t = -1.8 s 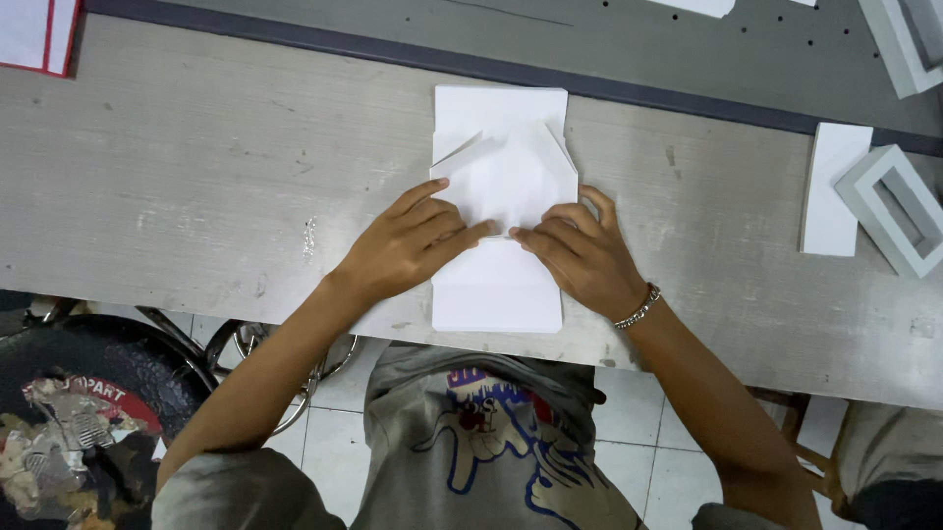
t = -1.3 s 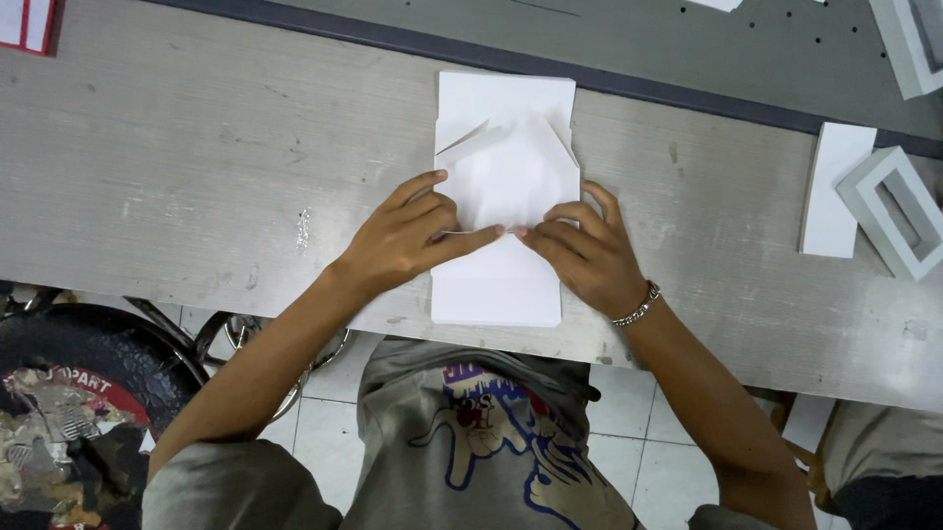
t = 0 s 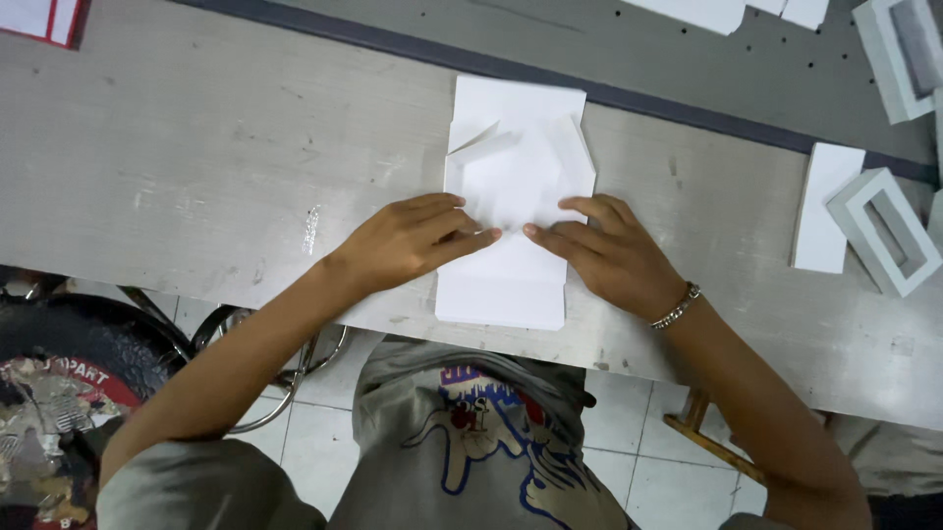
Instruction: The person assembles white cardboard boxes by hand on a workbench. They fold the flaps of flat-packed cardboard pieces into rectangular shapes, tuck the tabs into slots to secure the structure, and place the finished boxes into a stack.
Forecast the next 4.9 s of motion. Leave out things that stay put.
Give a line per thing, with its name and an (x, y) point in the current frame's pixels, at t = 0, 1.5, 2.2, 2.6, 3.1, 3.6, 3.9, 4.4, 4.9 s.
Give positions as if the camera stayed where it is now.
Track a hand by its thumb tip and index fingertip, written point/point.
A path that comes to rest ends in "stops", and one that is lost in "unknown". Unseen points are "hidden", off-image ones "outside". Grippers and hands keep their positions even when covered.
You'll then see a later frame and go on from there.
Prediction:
white folding cardboard box: (513, 197) (523, 190) (526, 176) (527, 170) (526, 167) (525, 187) (525, 186) (530, 179) (531, 178)
left hand: (465, 230)/(488, 235) (442, 237)/(488, 236) (460, 235)/(480, 175) (473, 227)/(478, 206) (487, 223)/(494, 198) (448, 240)/(488, 210) (481, 219)/(512, 209) (487, 213)/(507, 213) (486, 210)/(503, 215)
right hand: (560, 246)/(533, 233) (562, 259)/(534, 242) (567, 222)/(570, 209) (552, 233)/(557, 213) (552, 231)/(550, 201) (563, 265)/(552, 232) (548, 236)/(538, 215) (541, 225)/(539, 221) (539, 223)/(538, 223)

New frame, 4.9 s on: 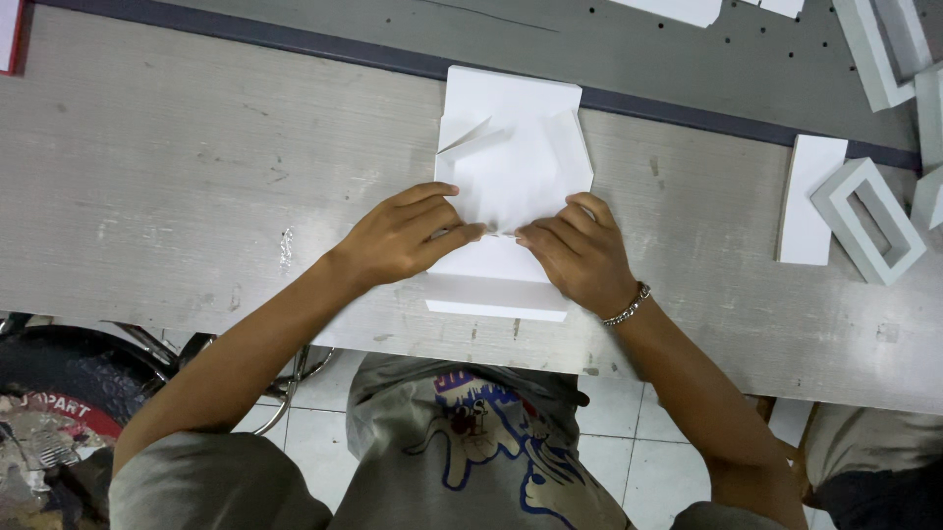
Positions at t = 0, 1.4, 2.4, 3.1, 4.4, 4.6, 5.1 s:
white folding cardboard box: (508, 190) (510, 194) (509, 184) (516, 183) (533, 169) (531, 170) (540, 176)
left hand: (464, 225)/(481, 229) (454, 259)/(480, 245) (462, 242)/(455, 213) (472, 239)/(475, 235) (504, 233)/(488, 229) (505, 237)/(488, 226) (510, 239)/(496, 226)
right hand: (520, 234)/(518, 234) (538, 260)/(518, 250) (523, 246)/(537, 230) (524, 248)/(537, 241) (560, 252)/(547, 246) (558, 261)/(549, 253) (546, 274)/(546, 261)

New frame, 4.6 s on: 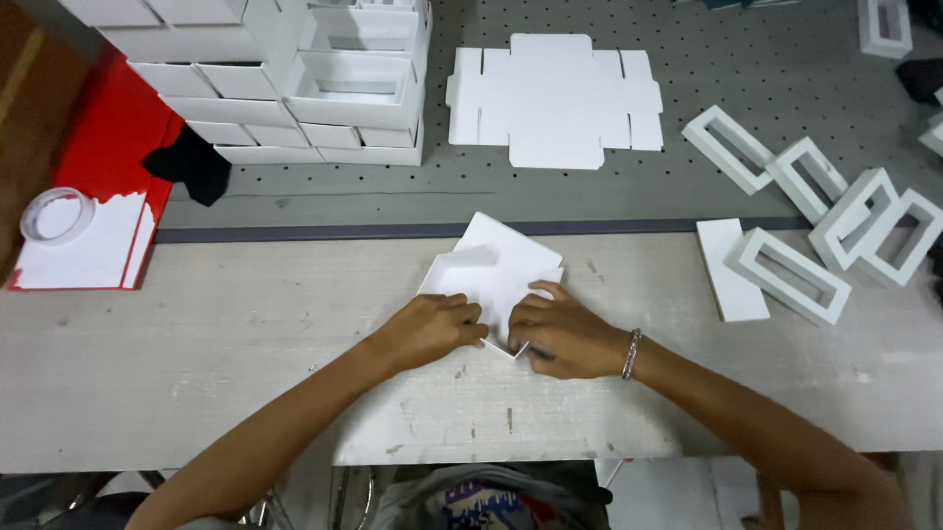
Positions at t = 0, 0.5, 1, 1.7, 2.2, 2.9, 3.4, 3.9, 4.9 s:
white folding cardboard box: (492, 289) (498, 291) (478, 289) (483, 287) (486, 288) (505, 274) (494, 286) (518, 257) (510, 293)
left hand: (482, 343)/(468, 337) (485, 344)/(474, 336) (437, 362)/(453, 340) (468, 340)/(471, 339) (495, 388)/(494, 353) (444, 310)/(458, 304) (483, 347)/(507, 335) (470, 318)/(485, 312) (468, 347)/(466, 328)
right hand: (530, 356)/(520, 351) (520, 368)/(518, 357) (526, 321)/(521, 318) (495, 357)/(501, 347) (494, 363)/(501, 341) (559, 331)/(551, 309) (529, 333)/(527, 331) (597, 254)/(611, 227) (533, 312)/(532, 297)

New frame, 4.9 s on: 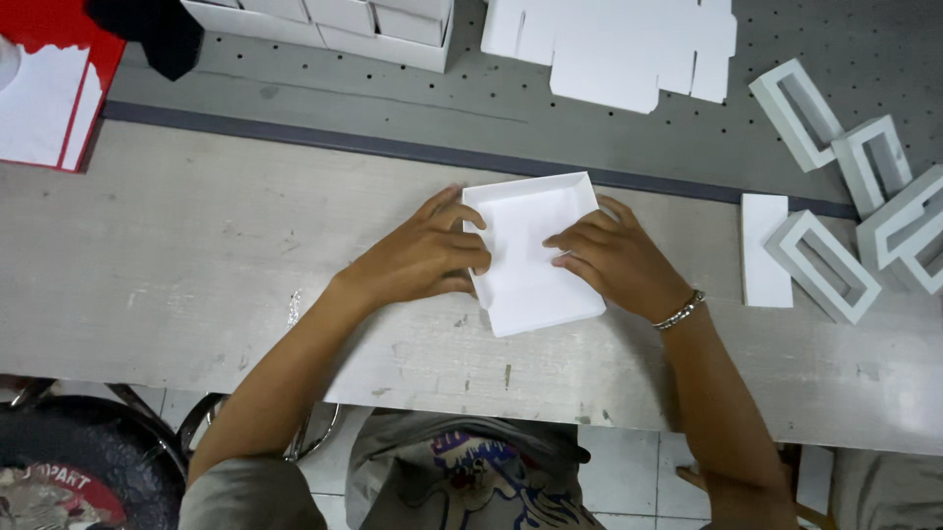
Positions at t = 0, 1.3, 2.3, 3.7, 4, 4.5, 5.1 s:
white folding cardboard box: (532, 241) (533, 224) (528, 225) (520, 226) (520, 221) stops
left hand: (477, 295)/(478, 274) (509, 238)/(512, 230) (494, 240)/(514, 228) (492, 235)/(498, 234) (489, 229)/(499, 228) (491, 228)/(498, 228) (469, 233)/(499, 223)
right hand: (552, 266)/(554, 248) (548, 238)/(546, 236) (555, 246)/(539, 238) (540, 244)/(533, 238) (540, 242)/(535, 230) (539, 239)/(529, 232) (544, 337)/(533, 232)

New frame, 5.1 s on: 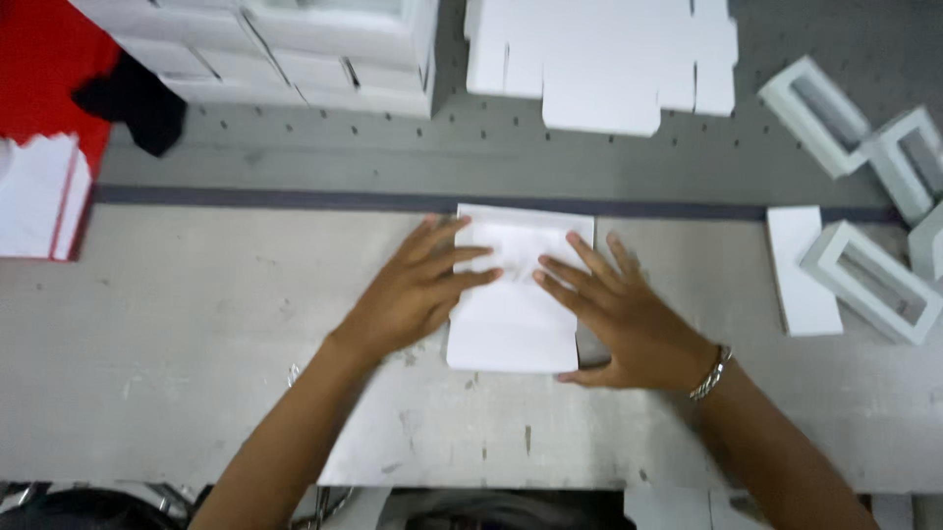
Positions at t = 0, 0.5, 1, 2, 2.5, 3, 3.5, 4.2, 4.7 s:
white folding cardboard box: (519, 265) (522, 264) (528, 242) (530, 239) (527, 237) (533, 249) stops
left hand: (466, 287)/(497, 276) (453, 288)/(490, 282) (474, 268)/(480, 233) (489, 282)/(492, 258) (501, 278)/(505, 257) (460, 288)/(480, 222) (494, 273)/(500, 264) (483, 253)/(517, 259) (481, 261)/(515, 259)
right hand: (559, 390)/(534, 280) (567, 315)/(540, 287) (566, 264)/(610, 226) (557, 271)/(548, 253) (555, 270)/(549, 255) (614, 263)/(618, 227) (569, 274)/(559, 263) (555, 273)/(556, 271) (553, 269)/(541, 257)

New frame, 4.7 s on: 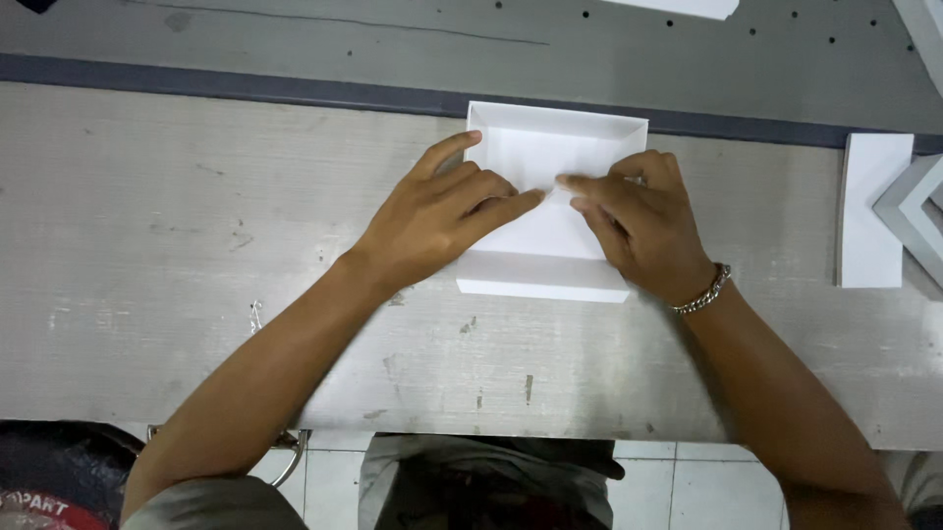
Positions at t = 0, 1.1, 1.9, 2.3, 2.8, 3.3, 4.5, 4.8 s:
white folding cardboard box: (554, 177) (553, 183) (558, 169) (559, 159) (560, 172) (552, 146) (592, 197) (601, 198)
left hand: (489, 186)/(537, 186) (467, 216)/(527, 194) (494, 222)/(491, 225) (488, 191)/(497, 143) (501, 201)/(518, 140) (501, 201)/(505, 172) (553, 279)/(543, 246) (549, 288)/(541, 247)
right hand: (578, 199)/(566, 184) (588, 271)/(569, 198) (604, 215)/(584, 210) (621, 187)/(657, 137) (601, 190)/(614, 152) (565, 200)/(580, 177) (559, 249)/(567, 240) (542, 266)/(551, 247)

